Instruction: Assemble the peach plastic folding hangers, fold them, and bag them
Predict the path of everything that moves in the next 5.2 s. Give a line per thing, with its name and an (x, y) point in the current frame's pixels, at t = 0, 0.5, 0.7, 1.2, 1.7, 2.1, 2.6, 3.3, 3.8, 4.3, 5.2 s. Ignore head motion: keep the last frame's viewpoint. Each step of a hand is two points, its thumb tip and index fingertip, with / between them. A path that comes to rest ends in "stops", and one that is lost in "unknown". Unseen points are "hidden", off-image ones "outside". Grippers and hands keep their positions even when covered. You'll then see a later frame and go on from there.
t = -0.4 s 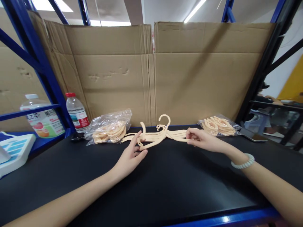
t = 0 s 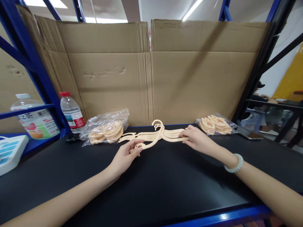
peach plastic folding hanger: (160, 136) (160, 134) (159, 134) (157, 134) (164, 153) (157, 158) (157, 160) (155, 162) (159, 159) (156, 160) (155, 158)
left hand: (145, 147)/(146, 142) (144, 145)/(144, 141) (143, 145)/(144, 141) (143, 144)/(140, 138) (147, 146)/(144, 142) (151, 148)/(150, 145) (154, 152)/(155, 143) (151, 152)/(148, 147) (150, 165)/(156, 157) (147, 162)/(154, 154) (145, 161)/(152, 155)
right hand: (184, 140)/(180, 139) (184, 135)/(183, 136) (184, 135)/(182, 135) (182, 137)/(179, 132) (178, 138)/(179, 129) (167, 159)/(161, 153) (166, 169)/(154, 153) (168, 170)/(157, 159) (169, 165)/(157, 154) (170, 161)/(160, 151) (171, 165)/(159, 154)

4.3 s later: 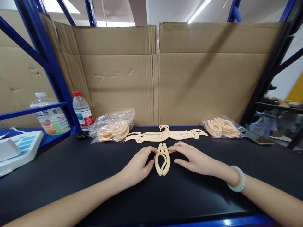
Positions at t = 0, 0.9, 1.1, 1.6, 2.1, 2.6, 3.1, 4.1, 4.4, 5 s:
left hand: (152, 161)/(160, 154) (151, 160)/(157, 154) (151, 160)/(157, 154) (151, 159)/(156, 153) (152, 158)/(157, 153) (151, 159)/(157, 153) (151, 159)/(156, 153) (149, 156)/(154, 151) stops
right hand: (176, 161)/(165, 151) (177, 165)/(165, 153) (178, 166)/(165, 153) (177, 167)/(165, 153) (177, 166)/(165, 155) (177, 167)/(165, 156) (177, 167)/(166, 157) (192, 135)/(188, 133) (190, 139)/(186, 137) (187, 139)/(188, 140)

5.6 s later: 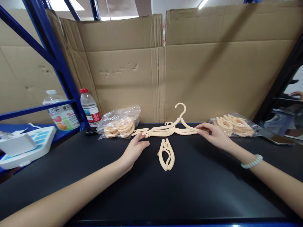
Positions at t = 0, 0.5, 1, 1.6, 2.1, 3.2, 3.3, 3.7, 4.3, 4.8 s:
peach plastic folding hanger: (180, 121) (171, 128) (172, 129) (171, 129) (178, 159) (174, 152) (174, 150) (175, 150) (179, 150) (182, 152)
left hand: (149, 142)/(145, 131) (155, 145)/(156, 135) (156, 143)/(157, 138) (154, 140)/(153, 136) (160, 142)/(157, 135) (168, 152)/(166, 145) (167, 151)/(166, 143) (168, 153)/(167, 142) (168, 163)/(173, 142) (166, 167)/(175, 158)
right hand: (197, 130)/(195, 129) (195, 136)/(190, 135) (201, 129)/(197, 130) (196, 132)/(193, 127) (191, 134)/(193, 131) (183, 164)/(170, 145) (183, 165)/(170, 143) (185, 163)/(174, 150) (184, 157)/(174, 147) (184, 163)/(176, 151)

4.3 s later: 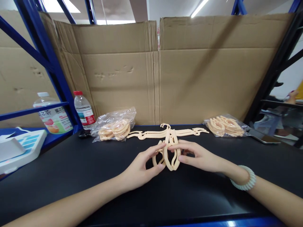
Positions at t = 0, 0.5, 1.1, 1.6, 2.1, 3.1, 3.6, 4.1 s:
left hand: (162, 165)/(167, 144) (160, 169)/(169, 160) (158, 166)/(167, 158) (157, 165)/(165, 158) (157, 165)/(164, 159) (151, 157)/(158, 152) (140, 156)/(153, 149) (144, 155)/(154, 151)
right hand: (177, 158)/(168, 149) (178, 164)/(171, 152) (180, 168)/(171, 155) (180, 168)/(174, 155) (180, 168)/(174, 156) (179, 167)/(173, 156) stops

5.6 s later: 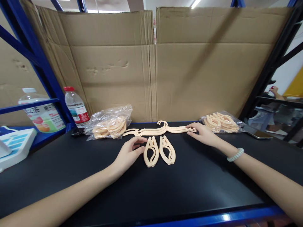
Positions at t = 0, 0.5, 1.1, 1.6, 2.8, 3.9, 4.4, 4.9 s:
peach plastic folding hanger: (166, 129) (168, 130) (173, 120) (167, 124) (162, 126) (166, 158) (162, 156) (160, 153)
left hand: (146, 147)/(148, 142) (144, 147)/(146, 142) (142, 146)/(143, 138) (143, 143)/(136, 127) (146, 141)/(147, 138) (151, 143)/(149, 143) (154, 146)/(154, 137) (158, 152)/(161, 140)
right hand: (188, 132)/(185, 129) (187, 134)/(185, 134) (188, 129)/(189, 128) (187, 132)/(186, 131) (188, 130)/(186, 128) (179, 140)/(180, 139) (178, 161)/(163, 150) (180, 174)/(160, 150)

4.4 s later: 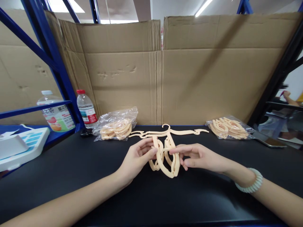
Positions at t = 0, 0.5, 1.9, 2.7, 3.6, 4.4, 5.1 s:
peach plastic folding hanger: (155, 158) (155, 158) (154, 152) (152, 150) (151, 152) stops
peach plastic folding hanger: (170, 157) hidden (171, 155) (167, 152) stops
peach plastic folding hanger: (168, 159) (167, 157) (188, 156) (183, 154) stops
left hand: (160, 149)/(159, 140) (163, 156)/(166, 143) (168, 190)/(176, 164) (164, 180)/(172, 160) (147, 148)/(149, 143) (147, 149)/(148, 142) (143, 147)/(143, 139)
right hand: (185, 165)/(169, 153) (187, 179)/(166, 153) (188, 165)/(185, 156) (188, 173)/(180, 152) (188, 168)/(180, 152) (188, 166)/(181, 152) (190, 138)/(187, 134)

